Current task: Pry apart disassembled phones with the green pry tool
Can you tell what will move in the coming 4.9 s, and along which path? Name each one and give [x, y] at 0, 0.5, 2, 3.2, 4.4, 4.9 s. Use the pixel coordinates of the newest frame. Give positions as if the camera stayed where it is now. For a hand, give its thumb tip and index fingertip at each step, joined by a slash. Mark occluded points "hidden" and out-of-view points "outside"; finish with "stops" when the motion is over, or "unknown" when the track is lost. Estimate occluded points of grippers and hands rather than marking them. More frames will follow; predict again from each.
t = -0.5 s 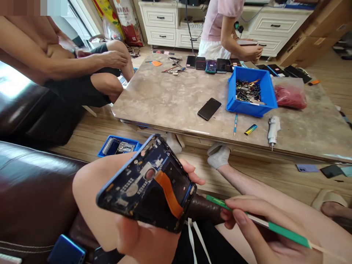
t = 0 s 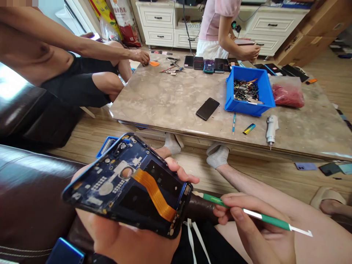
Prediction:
opened blue phone with orange ribbon cable: [132, 188] [162, 179] [171, 177] [173, 175] [170, 175] [169, 176]
green pry tool: [250, 213] [244, 212] [236, 242] [234, 245] [208, 249] [217, 255]
left hand: [116, 174]/[146, 156] [144, 158]/[166, 148] [150, 156]/[188, 157] [152, 156]/[190, 157] [149, 157]/[175, 153] [147, 158]/[177, 153]
right hand: [228, 205]/[228, 203] [229, 210]/[225, 205] [211, 229]/[210, 228] [211, 228]/[208, 228] [203, 251]/[189, 242] [211, 246]/[199, 240]

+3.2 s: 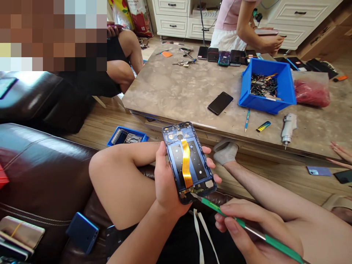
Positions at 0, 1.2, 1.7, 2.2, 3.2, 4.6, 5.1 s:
opened blue phone with orange ribbon cable: [189, 161] [185, 162] [184, 162] [182, 161] [189, 164] [193, 169] [194, 172]
green pry tool: [250, 230] [221, 232] [231, 237] [242, 230] [246, 233] hidden hidden
left hand: [167, 142]/[208, 144] [164, 143]/[191, 140] [163, 144]/[194, 141] [160, 146]/[195, 143] [166, 144]/[207, 147] [168, 149]/[213, 144] [169, 148]/[217, 154]
right hand: [225, 214]/[224, 212] [216, 233]/[203, 224] [225, 229]/[213, 223] [231, 221]/[214, 214] [239, 228]/[214, 211] unknown

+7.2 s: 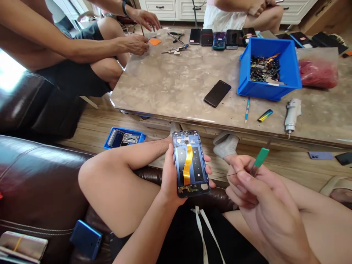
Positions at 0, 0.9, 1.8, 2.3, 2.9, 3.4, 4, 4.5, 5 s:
opened blue phone with orange ribbon cable: [190, 164] [181, 158] [182, 159] [192, 171] [197, 175] [206, 181] [187, 168] [190, 170] [181, 174]
green pry tool: [257, 163] hidden [263, 158] [277, 231] [280, 237] [278, 240] [243, 250] [246, 212] [221, 235]
left hand: [174, 145]/[206, 152] [167, 145]/[188, 145] [165, 145]/[193, 142] [173, 152]/[209, 155] [175, 155]/[214, 153] [192, 160]/[229, 179] [174, 151]/[196, 153] [176, 151]/[197, 157] [167, 160]/[185, 157]

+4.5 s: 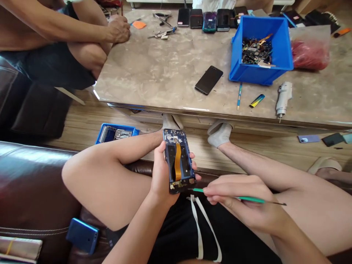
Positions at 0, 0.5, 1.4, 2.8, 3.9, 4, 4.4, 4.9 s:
opened blue phone with orange ribbon cable: [179, 161] [171, 165] [168, 159] [180, 159] [185, 156] [186, 158] [170, 161] [169, 156]
green pry tool: [234, 197] [210, 221] [192, 189] [205, 180] [211, 187] [210, 190] [232, 165] [257, 204]
left hand: [164, 142]/[186, 147] [156, 152]/[175, 148] [155, 155]/[167, 151] [170, 152]/[191, 157] [184, 166]/[199, 169] [179, 161]/[198, 166] [152, 149]/[176, 139] [147, 141]/[181, 130]
right hand: [215, 201]/[203, 196] [206, 211]/[193, 200] [193, 189]/[186, 180] [193, 186]/[194, 184] [199, 205]/[202, 195] [196, 201]/[198, 190] [225, 164]/[209, 175] [228, 198]/[222, 185]

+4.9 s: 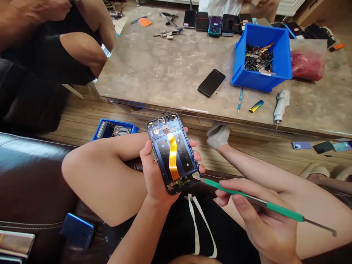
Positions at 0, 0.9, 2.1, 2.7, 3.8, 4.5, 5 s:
opened blue phone with orange ribbon cable: [173, 153] [183, 157] [168, 152] [161, 155] [160, 160] [137, 161] [158, 150]
green pry tool: [257, 201] [238, 216] [268, 197] [269, 204] [258, 217] [230, 176] [225, 198]
left hand: [153, 137]/[186, 128] [168, 141]/[196, 138] [139, 144]/[177, 123] [128, 148]/[174, 125] [139, 167]/[175, 131] [121, 183]/[143, 135] [137, 139]/[169, 130]
right hand: [229, 195]/[224, 183] [219, 210]/[207, 201] [240, 190]/[239, 182] [238, 193]/[236, 183] [226, 202]/[224, 203] [214, 169]/[209, 168] [202, 192]/[195, 187]

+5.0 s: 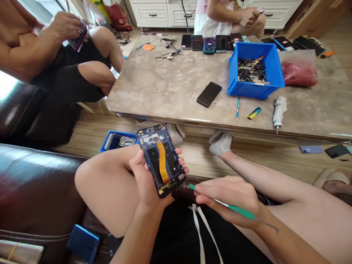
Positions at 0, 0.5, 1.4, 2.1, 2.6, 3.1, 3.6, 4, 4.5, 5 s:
opened blue phone with orange ribbon cable: [161, 160] [159, 159] [158, 158] [165, 162] [166, 164] [161, 163] [169, 164] [171, 163] [185, 150] [198, 155]
green pry tool: [223, 204] [204, 205] [214, 210] [209, 214] [223, 201] [216, 180] [215, 180] [337, 78] [273, 187] [278, 209]
left hand: [141, 150]/[170, 141] [145, 150]/[162, 141] [140, 146]/[163, 135] [149, 151]/[169, 143] [150, 156]/[168, 145] [143, 168]/[170, 148] [159, 167]/[179, 152] [156, 154]/[175, 145] [165, 137]/[193, 128] [176, 135]/[211, 130]
right hand: [201, 199]/[195, 194] [193, 195]/[184, 186] [202, 199]/[190, 191] [200, 199]/[191, 192] [212, 192]/[201, 186] [193, 182]/[190, 175] [200, 177]/[195, 181] [289, 71]/[289, 70] [251, 184]/[227, 175] [243, 203]/[237, 201]

